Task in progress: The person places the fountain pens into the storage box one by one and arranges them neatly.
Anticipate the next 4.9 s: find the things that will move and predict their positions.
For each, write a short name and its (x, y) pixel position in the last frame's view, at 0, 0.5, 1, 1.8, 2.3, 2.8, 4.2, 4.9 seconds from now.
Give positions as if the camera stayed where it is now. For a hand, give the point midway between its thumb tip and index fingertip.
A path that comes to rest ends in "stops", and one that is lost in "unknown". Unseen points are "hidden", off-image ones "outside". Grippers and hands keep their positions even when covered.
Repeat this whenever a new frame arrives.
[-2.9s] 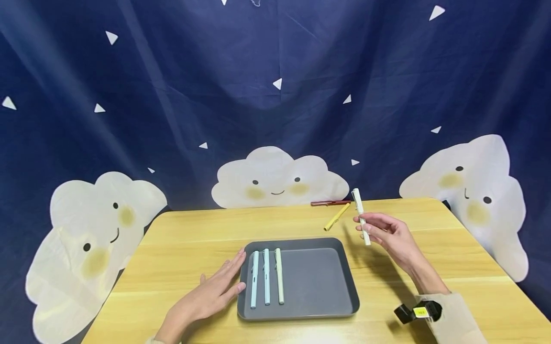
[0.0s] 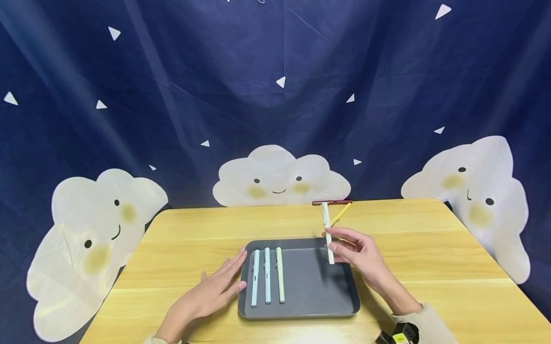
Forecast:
pale green fountain pen: (328, 233) (320, 240) (313, 247) (306, 256) (301, 262) (298, 267) (298, 273) (293, 273)
right hand: (328, 241) (319, 247) (312, 255) (306, 264) (300, 269) (299, 272) (296, 278) (289, 278)

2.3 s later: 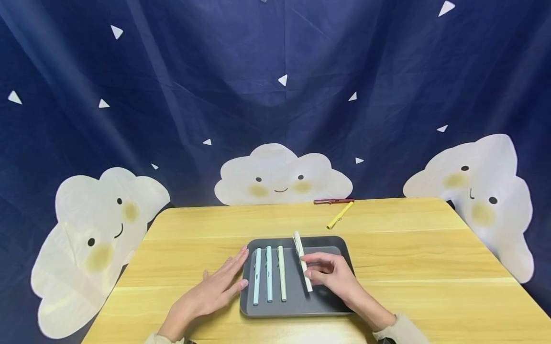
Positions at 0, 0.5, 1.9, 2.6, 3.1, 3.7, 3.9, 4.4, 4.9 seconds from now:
pale green fountain pen: (303, 261) (300, 265) (300, 271) (295, 272) stops
right hand: (302, 268) (300, 271) (298, 277) (291, 277) (293, 275) (303, 266) (306, 262) (318, 247) (330, 234)

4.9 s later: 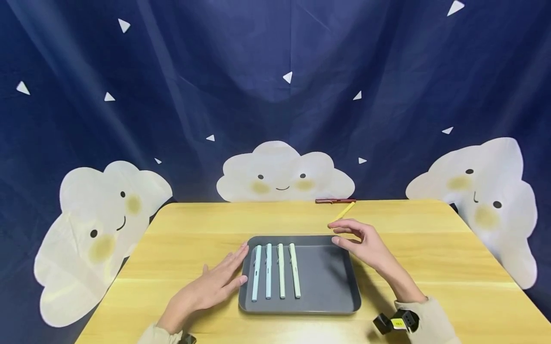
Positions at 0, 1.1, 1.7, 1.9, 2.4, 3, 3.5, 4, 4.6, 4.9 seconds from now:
right hand: (331, 233) (347, 217) (346, 218) (346, 217) (346, 217) (347, 221) (347, 222) (350, 218) stops

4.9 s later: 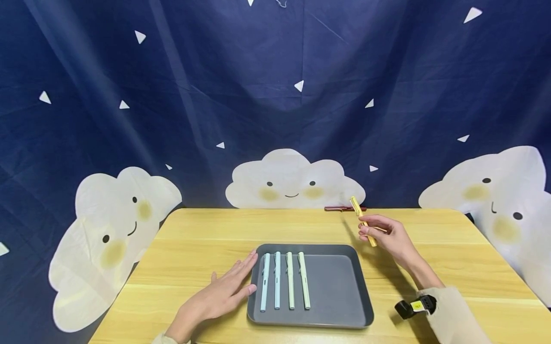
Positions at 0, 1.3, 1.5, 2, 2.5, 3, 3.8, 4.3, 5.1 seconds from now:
yellow fountain pen: (363, 222) (365, 224) (364, 223) (358, 230) (352, 233) (347, 237) (337, 256) (333, 258) (326, 265)
right hand: (361, 225) (365, 230) (365, 231) (358, 236) (352, 240) (347, 244) (337, 263) (332, 265) (323, 272)

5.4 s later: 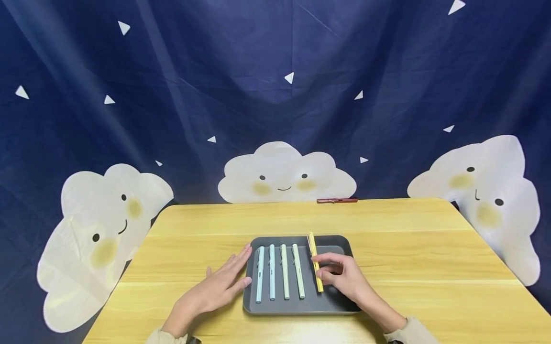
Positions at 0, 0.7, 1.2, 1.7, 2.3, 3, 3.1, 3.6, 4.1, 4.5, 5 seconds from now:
right hand: (313, 269) (312, 274) (312, 276) (308, 276) (311, 273) (322, 260) (324, 257) (339, 244) (348, 232) (349, 220) (346, 214)

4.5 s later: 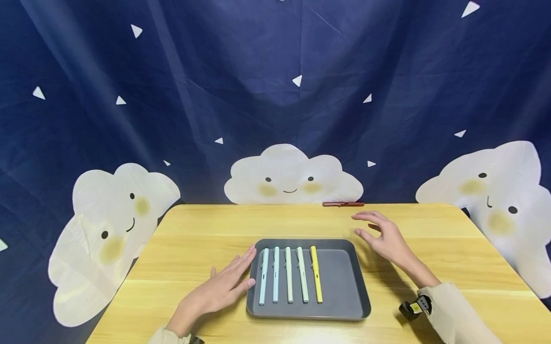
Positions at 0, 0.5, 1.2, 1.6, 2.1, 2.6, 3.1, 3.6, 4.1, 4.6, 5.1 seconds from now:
dark red fountain pen: (343, 204) (343, 204) (343, 204) (343, 203) (342, 204) (342, 207) (343, 210) (348, 213) (353, 216) (357, 215) (362, 216)
right hand: (355, 224) (352, 217) (350, 209) (349, 206) (348, 209) (346, 213) (349, 217) (355, 220) (356, 222) (363, 219) (363, 219)

